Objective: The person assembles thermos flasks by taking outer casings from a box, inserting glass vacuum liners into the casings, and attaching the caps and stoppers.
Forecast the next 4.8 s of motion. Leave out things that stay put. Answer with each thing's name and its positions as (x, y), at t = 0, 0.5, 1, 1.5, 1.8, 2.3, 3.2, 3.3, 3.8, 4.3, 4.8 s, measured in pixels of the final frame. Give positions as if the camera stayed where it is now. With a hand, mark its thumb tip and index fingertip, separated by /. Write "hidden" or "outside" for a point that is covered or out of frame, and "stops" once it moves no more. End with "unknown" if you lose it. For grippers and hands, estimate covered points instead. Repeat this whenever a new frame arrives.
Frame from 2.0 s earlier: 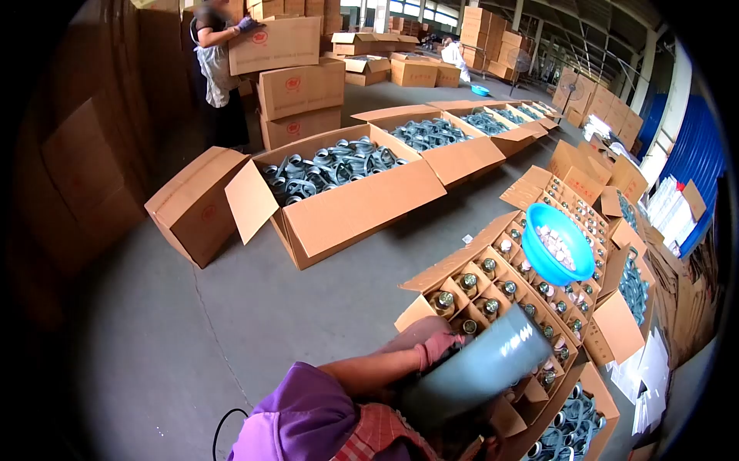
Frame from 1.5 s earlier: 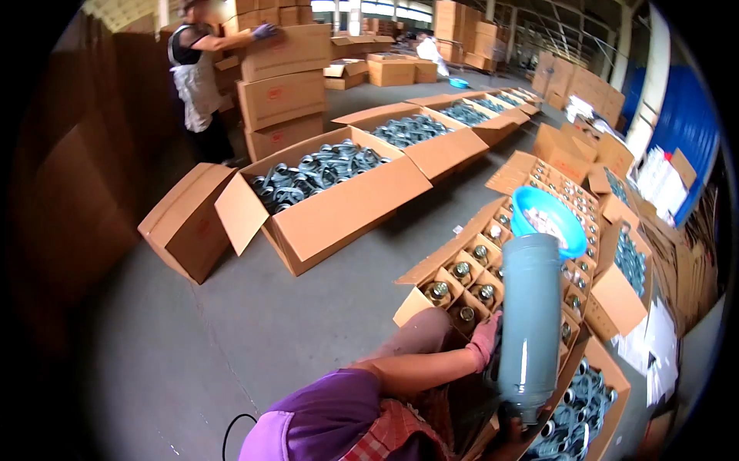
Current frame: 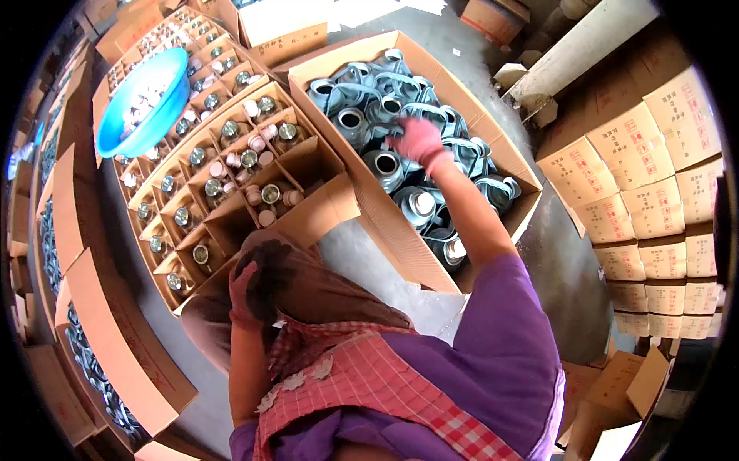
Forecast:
blue-grey thermos casing: (385, 169) (386, 137) (225, 238) (274, 282) (233, 334) (225, 326) (198, 339) (196, 341) (201, 346) (207, 347) (207, 347)
round blue-grey base cap: hidden hidden (93, 285) (239, 215) (160, 300) (155, 287) (96, 283) (104, 290) (96, 298) (100, 281) (112, 304)
silvered glass vacuum liner: hidden hidden hidden (205, 260) (205, 260) (205, 260) (205, 260) (205, 260) (205, 260) (201, 261) (116, 253)
small cork stopper: hidden hidden hidden hidden hidden hidden hidden hidden (202, 263) (159, 250) (92, 223)
left hand: (251, 271)/(258, 246) (258, 262)/(274, 243) (254, 233)/(270, 209) (219, 269)/(225, 251) (120, 288)/(147, 247) (127, 314)/(131, 283) (97, 292)/(94, 277) (105, 297)/(94, 281) (104, 312)/(85, 302) (84, 303)/(84, 294) (122, 304)/(123, 279)
right hand: (388, 152)/(394, 125) (393, 109)/(408, 94) (430, 190)/(403, 187) (232, 304)/(205, 249) (155, 334)/(142, 302) (140, 301)/(100, 241) (251, 215)/(249, 192) (250, 211)/(248, 186) (200, 266)/(189, 244) (207, 269)/(187, 244) (112, 249)/(69, 210)

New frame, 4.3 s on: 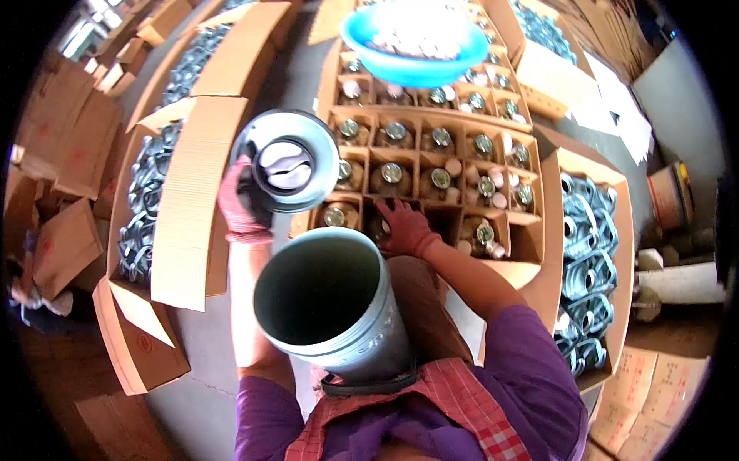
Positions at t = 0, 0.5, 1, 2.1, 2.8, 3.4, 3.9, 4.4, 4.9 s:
blue-grey thermos casing: (344, 317) (344, 317) (344, 317) (418, 308) (429, 325) (408, 298) (402, 301) (404, 309) (400, 306)
round blue-grey base cap: (285, 161) (301, 209) (207, 198) (461, 267) (452, 302) (422, 238) (419, 254) (430, 267) (439, 262)
silvered glass vacuum liner: (382, 227) (398, 187) (380, 143) hidden hidden hidden hidden hidden hidden
small cork stopper: (394, 203) (420, 133) hidden hidden hidden hidden hidden hidden hidden
left hand: (240, 162)/(245, 152) (324, 225)/(341, 198) (297, 176)/(300, 120) (434, 360)/(437, 280) (447, 372)/(455, 315) (405, 282)/(402, 237) (356, 284)/(366, 240) (415, 332)/(415, 254) (430, 321)/(422, 261)
right hand: (382, 239)/(382, 202) (402, 180)/(406, 83) (575, 70)/outside (526, 237)/(472, 222) (467, 346)/(498, 276) (474, 224)/(454, 209) (456, 270)/(468, 240) (447, 302)/(459, 248) (500, 227)/(440, 208)

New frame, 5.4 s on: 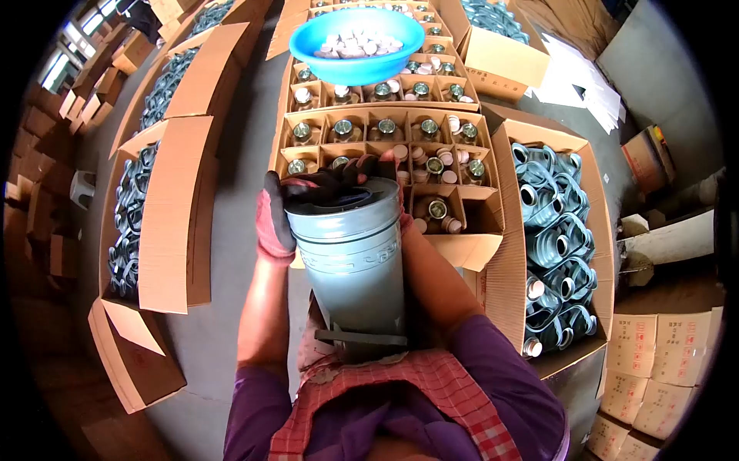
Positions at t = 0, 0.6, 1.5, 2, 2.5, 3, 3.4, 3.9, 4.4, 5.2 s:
blue-grey thermos casing: (353, 277) (365, 298) (352, 289) (375, 338) (404, 337) (401, 269) (405, 227) (582, 263) (565, 256) (537, 247)
round blue-grey base cap: (343, 202) (366, 207) (341, 210) (371, 310) (444, 328) (423, 189) (347, 125) (538, 193) hidden hidden
small cork stopper: hidden hidden hidden hidden hidden hidden (466, 321) hidden hidden (535, 245)
left hand: (265, 185)/(302, 187) (375, 246)/(359, 199) (296, 239)/(313, 203) (350, 216)/(374, 223) (387, 241)/(402, 254) (353, 255)/(364, 251) (365, 210)/(384, 201) (481, 259)/(485, 251) (483, 267)/(489, 250) (466, 256)/(481, 244)
right hand: (389, 152)/(363, 176) (428, 152)/(362, 144) (379, 220)/(369, 186) (394, 311)/(372, 275) (459, 327)/(438, 309) (505, 279)/(503, 235) (453, 345)/(497, 290) (621, 333)/(628, 314) (583, 267)/(591, 239) (547, 189)/(558, 186)

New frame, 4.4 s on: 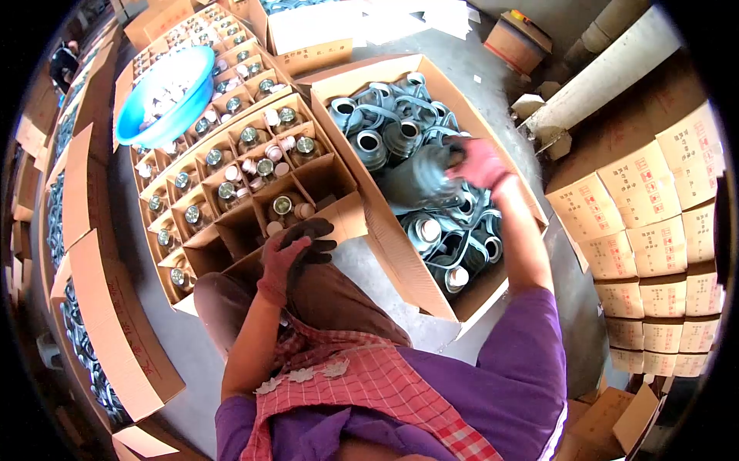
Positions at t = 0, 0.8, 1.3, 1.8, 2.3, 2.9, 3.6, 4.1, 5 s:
blue-grey thermos casing: (418, 179) (389, 187) stops
blue-grey thermos casing: (369, 149) (364, 138) (269, 185) (197, 301) (180, 343) (154, 323) (127, 351) (133, 335) (150, 363)
round blue-grey base cap: hidden hidden (151, 170) (144, 236) (151, 276) (125, 253) (104, 314) (107, 304) (129, 321)
silvered glass vacuum liner: (181, 278) (181, 278) (181, 278) (181, 278) hidden hidden hidden hidden (141, 269)
small cork stopper: hidden hidden hidden hidden hidden hidden (178, 255) (156, 257) (112, 261)
left hand: (300, 247)/(311, 224) (284, 245)/(299, 223) (264, 209)/(288, 192) (150, 286)/(163, 253) (109, 276)/(136, 236) (133, 271)/(114, 240) (113, 327)/(95, 310) (117, 321)/(98, 305) (132, 326)/(135, 308)
right hand: (452, 176)/(447, 144) (369, 125)/(384, 115) (488, 149)/(465, 154) (265, 319)/(260, 294) (150, 286)/(145, 263) (272, 235)/(276, 226) (182, 255)/(181, 243) (178, 281)/(167, 272) (125, 275)/(89, 249)

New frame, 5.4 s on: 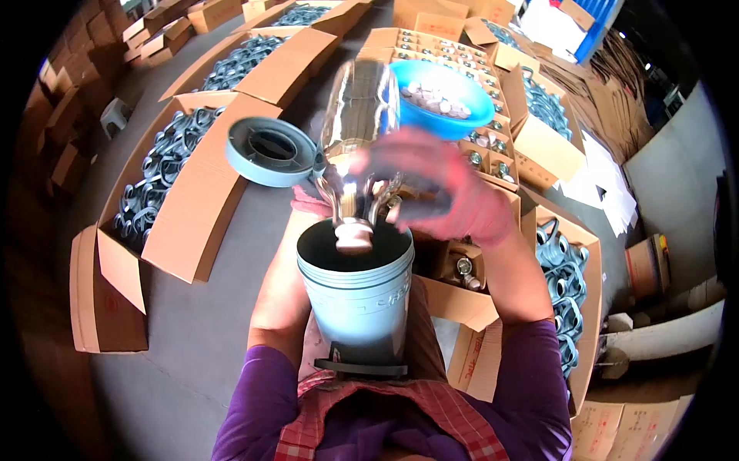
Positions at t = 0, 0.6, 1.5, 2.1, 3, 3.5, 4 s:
blue-grey thermos casing: (359, 300) (406, 307) (415, 299) (410, 303) (416, 308) (415, 285) (411, 286)
round blue-grey base cap: (273, 151) (292, 189) (419, 207) (426, 234) (433, 247) (430, 225) (424, 225)
silvered glass vacuum liner: (359, 144) (414, 242) (430, 239) hidden hidden hidden hidden
left hand: (313, 177)/(336, 164) (312, 172)/(341, 154) (414, 243)/(395, 191) (388, 217)/(393, 214) (454, 261)/(449, 218) (407, 243)/(405, 210) (370, 201)/(391, 203)
right hand: (400, 210)/(374, 139) (447, 241)/(423, 211) (483, 195)/(461, 186) (450, 262)/(461, 228) (491, 207)/(438, 186) (503, 230)/(454, 200) (476, 231)/(449, 222)

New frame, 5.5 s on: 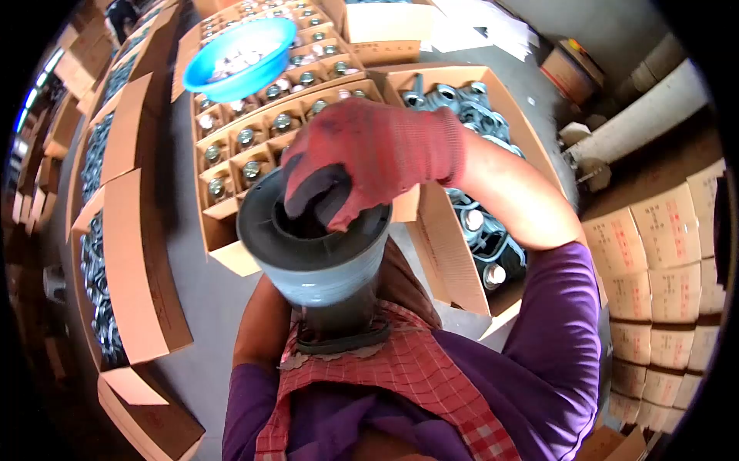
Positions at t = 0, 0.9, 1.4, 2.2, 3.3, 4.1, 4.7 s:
blue-grey thermos casing: (329, 282) (313, 176) (493, 142) (433, 137) stops
blue-grey thermos casing: (416, 101) (416, 101) (416, 101) (416, 101) (321, 214) (279, 248) (272, 267)
round blue-grey base cap: (314, 222) (256, 94) (433, 111) hidden hidden hidden hidden
round blue-grey base cap: hidden hidden hidden hidden (286, 131) (220, 169) (223, 154)
small cork stopper: hidden (386, 269) (409, 208) (434, 137) stops
left hand: (301, 184)/(317, 180) (286, 203)/(301, 191) (402, 187)/(407, 179) (371, 192)/(378, 170) (298, 204)/(289, 187) (189, 196)/(196, 168) (228, 177)/(219, 141)
right hand: (337, 221)/(299, 197) (401, 288)/(413, 227) (552, 183)/(568, 161) (442, 115)/(439, 106) (334, 250)/(315, 203) (322, 161)/(327, 143) (342, 179)/(339, 155)

